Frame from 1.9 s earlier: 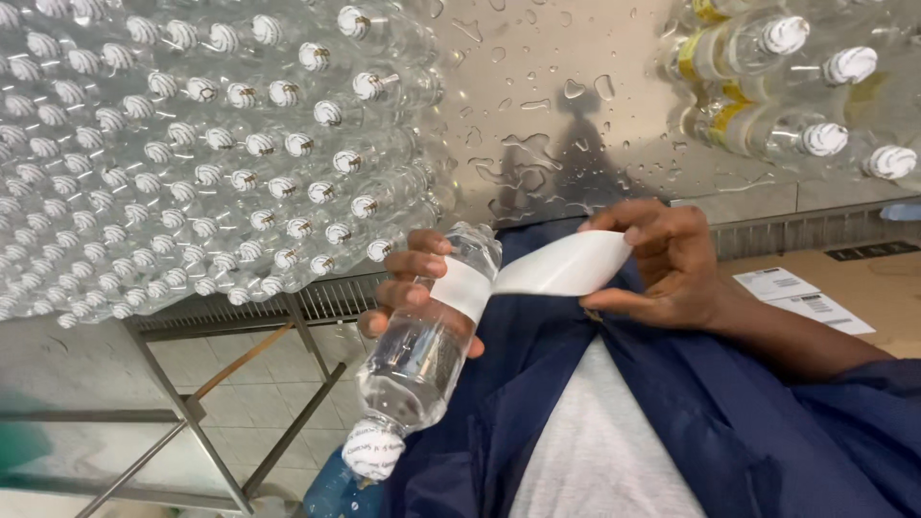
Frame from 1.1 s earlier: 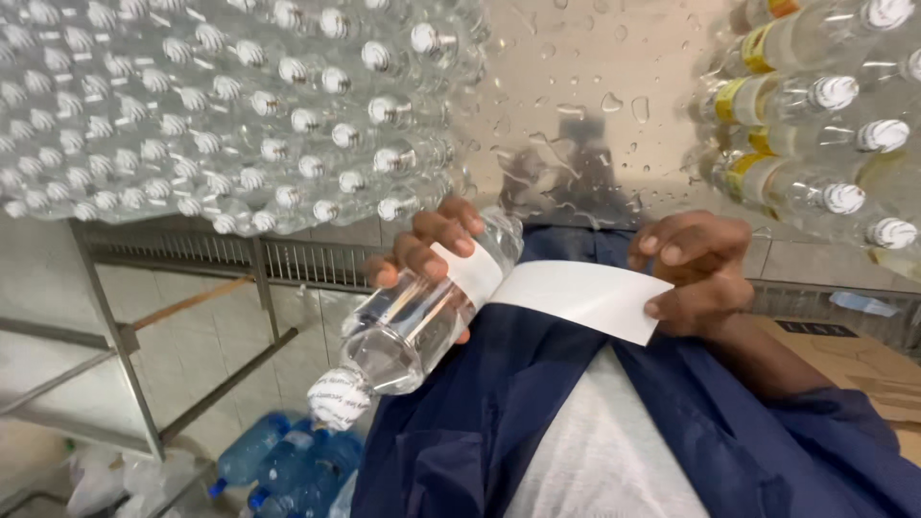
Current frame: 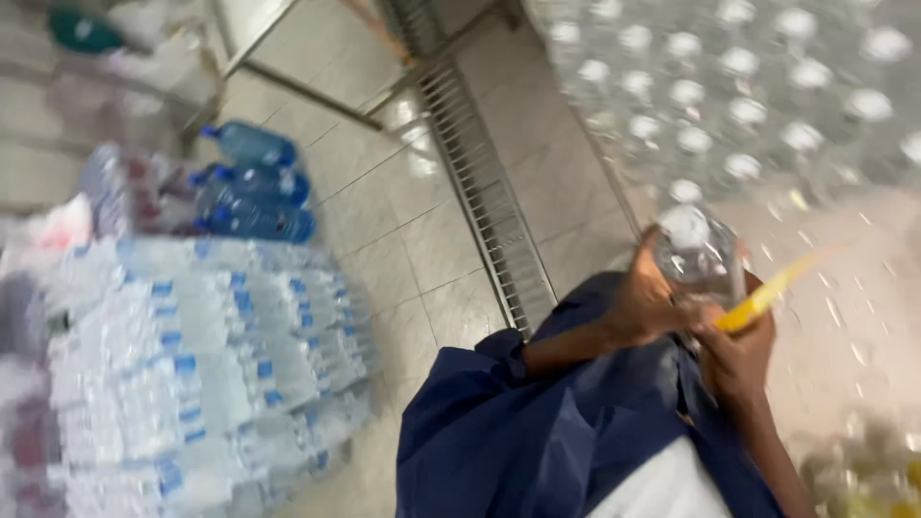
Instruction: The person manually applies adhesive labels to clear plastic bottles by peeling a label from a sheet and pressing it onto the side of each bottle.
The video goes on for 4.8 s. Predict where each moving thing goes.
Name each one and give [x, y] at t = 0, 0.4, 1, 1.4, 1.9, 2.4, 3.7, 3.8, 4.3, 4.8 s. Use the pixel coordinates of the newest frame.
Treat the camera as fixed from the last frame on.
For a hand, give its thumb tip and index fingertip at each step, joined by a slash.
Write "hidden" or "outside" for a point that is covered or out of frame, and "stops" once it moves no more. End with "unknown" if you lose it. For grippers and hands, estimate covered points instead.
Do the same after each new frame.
clear plastic bottle with white cap: [698, 266] [658, 230] [651, 266] [696, 254] [900, 334] outside outside outside outside outside
yellow adhesive label: [751, 305] [723, 255] [710, 313] [709, 339] [834, 392] [896, 378] hidden hidden hidden hidden
left hand: [705, 317]/[690, 230] [659, 242]/[646, 182] [602, 291]/[653, 225] [708, 211]/[722, 174] [885, 290]/outside outside outside outside outside outside
right hand: [688, 323]/[733, 276] [657, 277]/[690, 220] [662, 308]/[676, 271] [664, 308]/[760, 284] outside [871, 343]/outside [778, 427]/[774, 419] [777, 424]/[772, 416] [762, 408]/[761, 404] [770, 421]/[770, 415]

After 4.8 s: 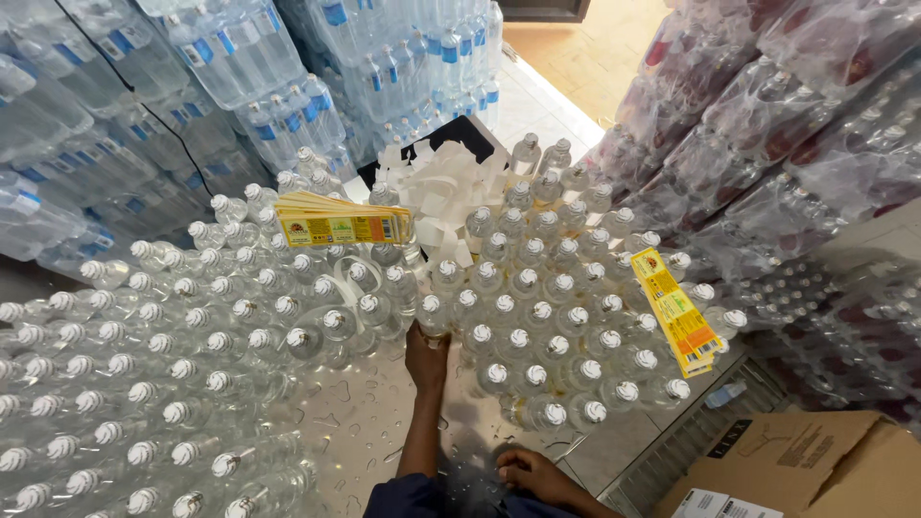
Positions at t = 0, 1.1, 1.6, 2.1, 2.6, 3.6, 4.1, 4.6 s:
yellow adhesive label: [673, 307] [669, 304] [675, 292] [502, 456] outside outside outside outside
left hand: [450, 335]/[418, 318] [451, 495]/[430, 482] [461, 466]/[445, 450] [461, 435]/[451, 422] outside outside outside outside
right hand: [502, 471]/[498, 466] [659, 299]/[678, 292] [685, 280]/[681, 278] [509, 437]/[500, 421] [453, 482]/[460, 465] [455, 471]/[454, 457] [461, 480]/[448, 463] [445, 478]/[441, 451]

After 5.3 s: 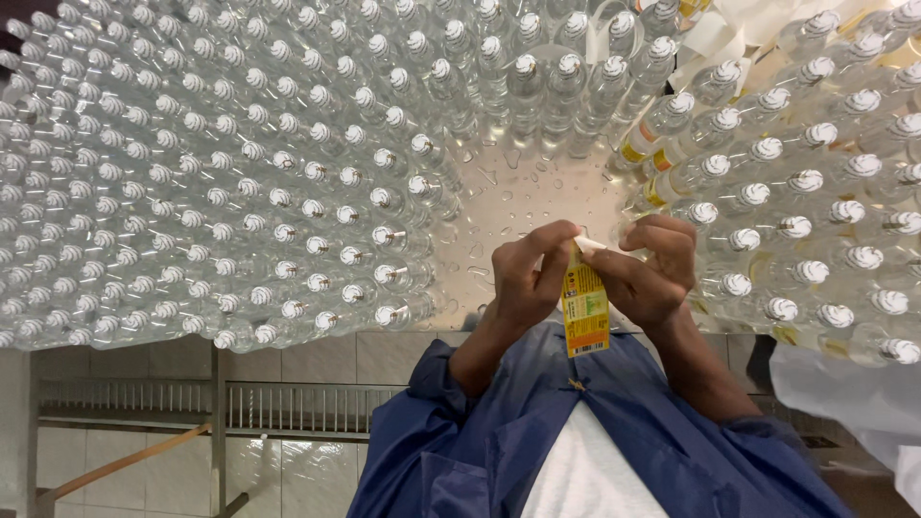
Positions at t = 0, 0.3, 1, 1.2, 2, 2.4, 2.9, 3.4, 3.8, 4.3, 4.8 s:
clear plastic bottle with white cap: [435, 201] [435, 201] [435, 201] [435, 201] [447, 198] [520, 229] [564, 251] [562, 246] [561, 244] [556, 245] [548, 239]
yellow adhesive label: [584, 302] [587, 302] [622, 236] [628, 227] [601, 257] [619, 273] [602, 301] [594, 299] [592, 298] [585, 298] [574, 290]
left hand: [564, 241]/[573, 232] [569, 251]/[586, 241] [605, 271]/[591, 265] [605, 264]/[597, 258] [465, 191]/[428, 201] [532, 256]/[529, 221] [548, 266]/[573, 247] [537, 265]/[561, 239] [539, 263]/[562, 238] [539, 264]/[558, 239] [531, 257]/[545, 232]
right hand: [593, 248]/[590, 254] [606, 252]/[604, 258] [673, 230]/[706, 183] [631, 271]/[621, 194] [595, 261]/[601, 243] [623, 267]/[620, 270] [595, 299]/[617, 309] [589, 293]/[595, 300] [587, 295]/[590, 298] [585, 293]/[590, 297] [549, 287]/[585, 251]

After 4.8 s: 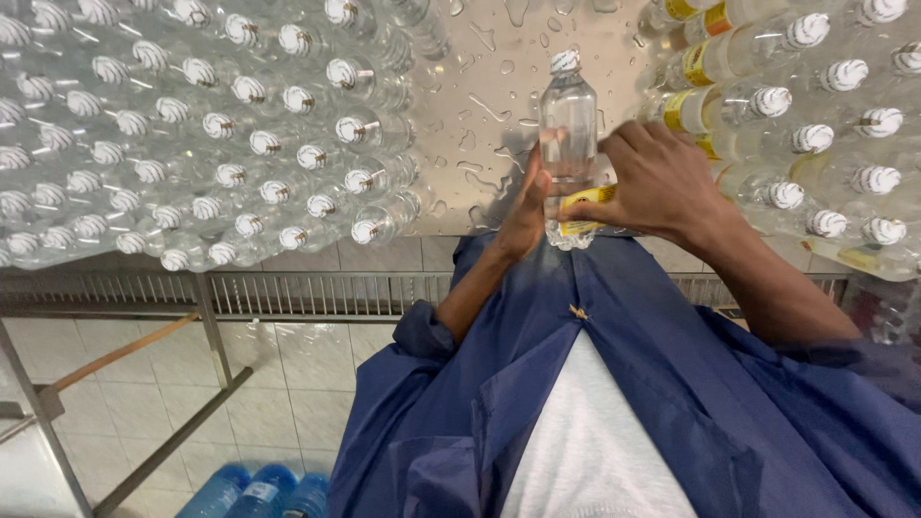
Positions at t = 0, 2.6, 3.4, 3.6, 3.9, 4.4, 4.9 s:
clear plastic bottle with white cap: [568, 151] [441, 86] [544, 113] [583, 116] [595, 150] [669, 217] [667, 76]
yellow adhesive label: [590, 209] [498, 105] [572, 162] [610, 156] [617, 195] [686, 267] [659, 153]
left hand: [544, 173]/[557, 131] [459, 89]/[421, 49] [580, 82]/[517, 25] [623, 69]/outside [648, 127]/outside [717, 185]/[737, 51] [748, 57]/outside
right hand: [562, 207]/[605, 159] outside [534, 185]/[574, 97] [594, 191]/[589, 125] [684, 144]/[574, 152] [727, 262]/[650, 278] [670, 186]/[734, 105]

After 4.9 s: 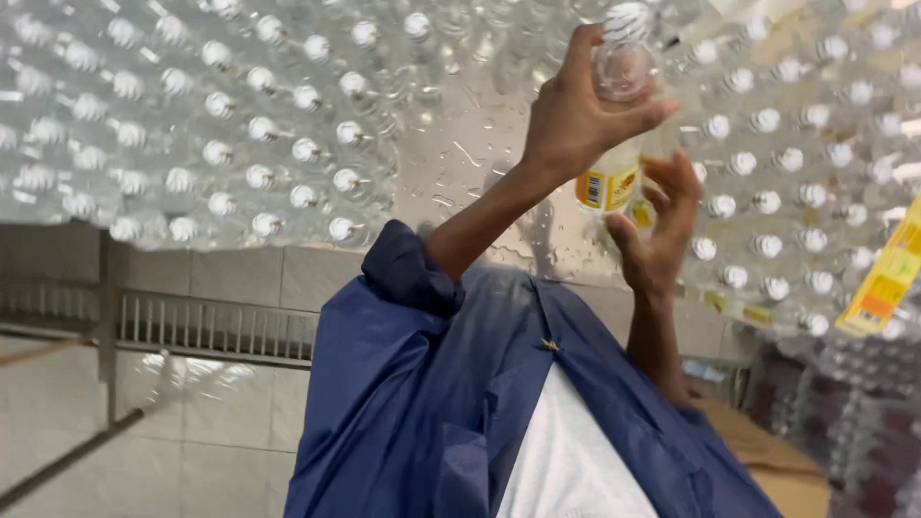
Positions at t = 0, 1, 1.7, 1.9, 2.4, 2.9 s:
clear plastic bottle with white cap: [619, 115] [654, 110] stops
yellow adhesive label: [607, 187] hidden [625, 123] stops
yellow adhesive label: [889, 273] [889, 273] [883, 278] [895, 267] outside [599, 220]
left hand: [673, 114]/[619, 44] [641, 157]/[620, 102] [609, 145]/[603, 116] [596, 160]/[583, 130] [524, 188]/[517, 171] [603, 185]/[601, 166]
right hand: [614, 217]/[662, 166] [571, 249]/[567, 240] [877, 275]/[901, 284] [903, 264]/[904, 279] outside [621, 218]/[633, 208]

